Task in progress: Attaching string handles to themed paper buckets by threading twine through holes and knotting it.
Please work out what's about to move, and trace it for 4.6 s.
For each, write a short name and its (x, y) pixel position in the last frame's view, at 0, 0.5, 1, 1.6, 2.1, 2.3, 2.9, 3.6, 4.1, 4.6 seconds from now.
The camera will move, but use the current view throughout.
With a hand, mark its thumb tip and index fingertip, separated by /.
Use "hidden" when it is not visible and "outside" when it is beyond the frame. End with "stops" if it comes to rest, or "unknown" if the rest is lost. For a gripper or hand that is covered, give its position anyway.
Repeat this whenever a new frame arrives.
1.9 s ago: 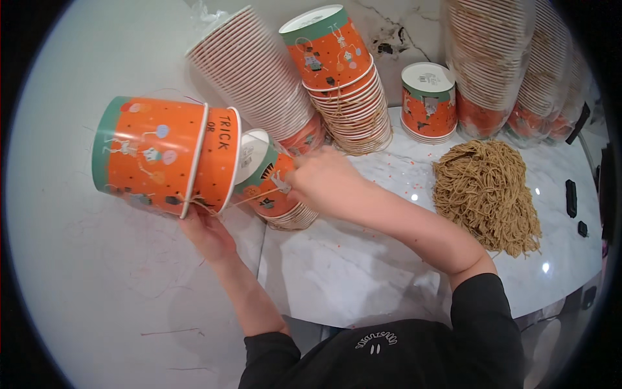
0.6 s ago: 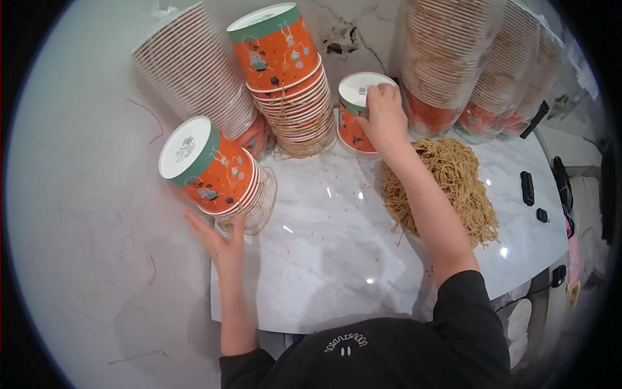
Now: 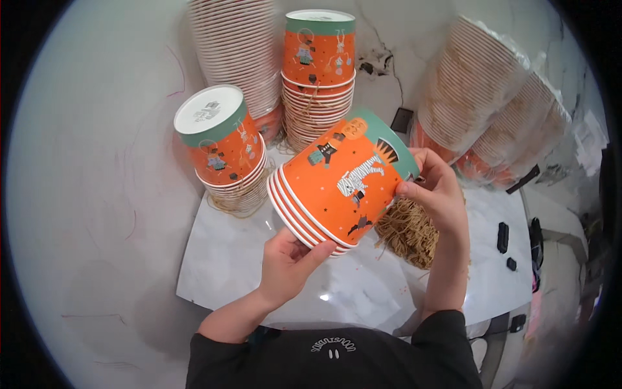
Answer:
orange Halloween paper bucket: (313, 204) (253, 238) (215, 261) (177, 257) (188, 241) (197, 233) (195, 228) stops
orange Halloween paper bucket: (323, 196) (274, 232) (252, 255) (268, 233) (277, 210) (277, 210) (277, 210) (277, 210) (277, 210) (295, 192)
orange Halloween paper bucket: (332, 189) (410, 113) (342, 190) (342, 190) (349, 184) (347, 133) (314, 202) (363, 133) (354, 145) (389, 157)
orange Halloween paper bucket: (350, 175) (455, 109) (348, 170) (348, 170) (354, 167) (371, 128) (390, 164) (408, 124) (387, 134) (387, 134)
left hand: (327, 246)/(325, 227) (268, 282)/(259, 271) (240, 305)/(220, 289) (169, 302)/(162, 303) (211, 277)/(199, 270) (217, 265)/(198, 247) (330, 258)/(327, 241) (338, 182)/(351, 173) (312, 183)/(330, 169) (283, 235)/(285, 222)
right hand: (396, 187)/(418, 174) (477, 148)/(472, 135) (350, 212)/(351, 172) (310, 260)/(311, 188) (349, 170)/(365, 143) (413, 151)/(427, 118) (468, 168)/(437, 137) (382, 138)/(364, 128) (383, 192)/(413, 131) (413, 193)/(427, 180)

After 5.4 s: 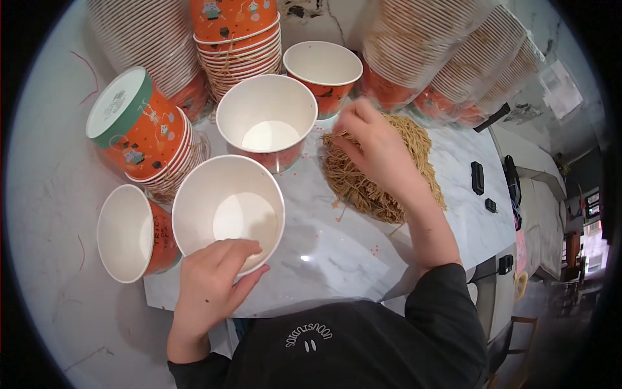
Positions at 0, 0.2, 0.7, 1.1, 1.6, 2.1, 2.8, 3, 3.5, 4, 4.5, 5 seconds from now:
orange Halloween paper bucket: (229, 214) (229, 205) (226, 221) (226, 221) (226, 221) (229, 222) (231, 244) (231, 238) (247, 217) (262, 231) (338, 260) (334, 269)
piece of tan twine: hidden hidden (385, 65) (270, 235) (328, 226) (279, 216) (284, 246) (289, 239) (298, 188) (288, 178) (278, 200) (270, 199)
left hand: (262, 270)/(253, 254) (266, 257)/(258, 232) (223, 271)/(204, 238) (240, 271)/(255, 253) (268, 246)/(261, 210) (271, 254)/(255, 208) (257, 223)/(259, 214) (261, 219)/(261, 214) (269, 214)/(264, 206) (278, 182)/(271, 175) (266, 188)/(284, 206) (262, 206)/(286, 173)
right hand: (338, 145)/(340, 131) (353, 165)/(352, 161) outside (183, 207)/(186, 194) (332, 157)/(333, 149) (283, 220)/(277, 212) (281, 224)/(273, 218) (282, 222)/(276, 216) (316, 180)/(309, 172) (296, 178)/(287, 171) (300, 209)/(286, 204) (305, 231)/(292, 225)

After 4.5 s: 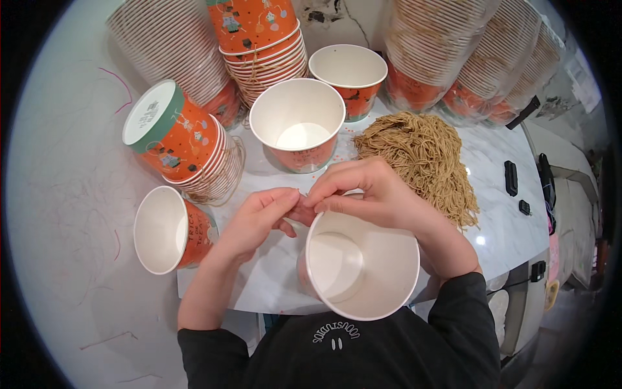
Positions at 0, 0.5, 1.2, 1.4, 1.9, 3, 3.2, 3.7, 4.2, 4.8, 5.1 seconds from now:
orange Halloween paper bucket: (361, 261) (351, 268) (346, 266) (349, 262) (347, 253) (342, 255) (341, 256) (338, 249) stops
piece of tan twine: (305, 201) (294, 200) (290, 169) (312, 198) (318, 194) (319, 196) (320, 193) (316, 195) stops
left hand: (294, 189)/(313, 207) (285, 206)/(309, 175) (294, 179)/(306, 167) (297, 192)/(308, 174) (314, 205)/(312, 181) (312, 196)/(318, 194) (312, 196)/(317, 191) (312, 192)/(312, 181) (311, 197)/(313, 187) (312, 204)/(314, 188) (313, 200)/(309, 184)
right hand: (325, 210)/(311, 205) (328, 231)/(316, 225) (315, 223)/(314, 215) (321, 208)/(318, 204) (322, 196)/(319, 189) (326, 209)/(328, 199) (330, 210)/(331, 201) (330, 200)/(326, 191) (325, 202)/(321, 192) (327, 205)/(322, 194) (328, 198)/(325, 185)

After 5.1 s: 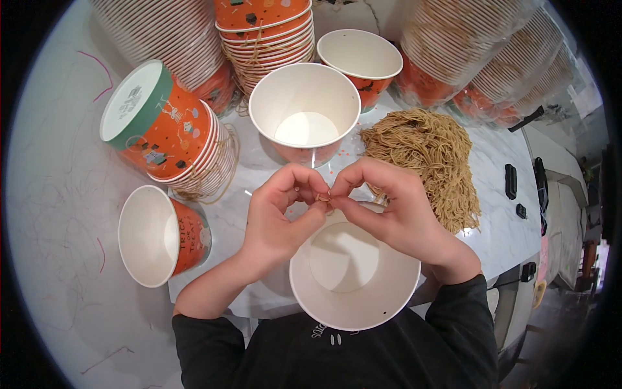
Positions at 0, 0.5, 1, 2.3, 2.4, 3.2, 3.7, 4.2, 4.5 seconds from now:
orange Halloween paper bucket: (355, 266) (352, 266) (351, 265) (347, 270) (345, 270) stops
piece of tan twine: (326, 199) (327, 199) (326, 193) (320, 203) (319, 204) (321, 205) (336, 216) (333, 206) (341, 198)
left hand: (324, 205)/(321, 187) (325, 204)/(315, 185) (328, 204)/(321, 179) (310, 200)/(306, 197) (309, 201)/(304, 199) (307, 198)/(302, 182) (325, 225)/(309, 176) (321, 213)/(312, 172) (333, 216)/(334, 201)
right hand: (344, 205)/(342, 192) (341, 205)/(345, 194) (342, 202)/(340, 190) (342, 222)/(350, 212) (343, 223)/(350, 214) (328, 227)/(334, 210) (334, 193)/(318, 199) (349, 201)/(341, 198) (356, 190)/(356, 188)

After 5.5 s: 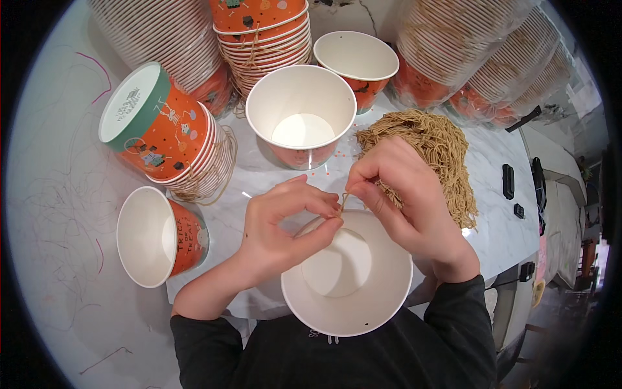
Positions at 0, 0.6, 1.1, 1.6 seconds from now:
orange Halloween paper bucket: (347, 272) (345, 274) (296, 240) (300, 240)
piece of tan twine: (345, 198) (365, 172) (363, 174) (369, 208)
left hand: (332, 223)/(331, 216) (330, 220)/(326, 213) (258, 177)/(255, 159) (319, 248)/(328, 255)
right hand: (361, 188)/(362, 183) (400, 138)/(401, 137) (407, 173)/(388, 167) (408, 177)/(392, 162)

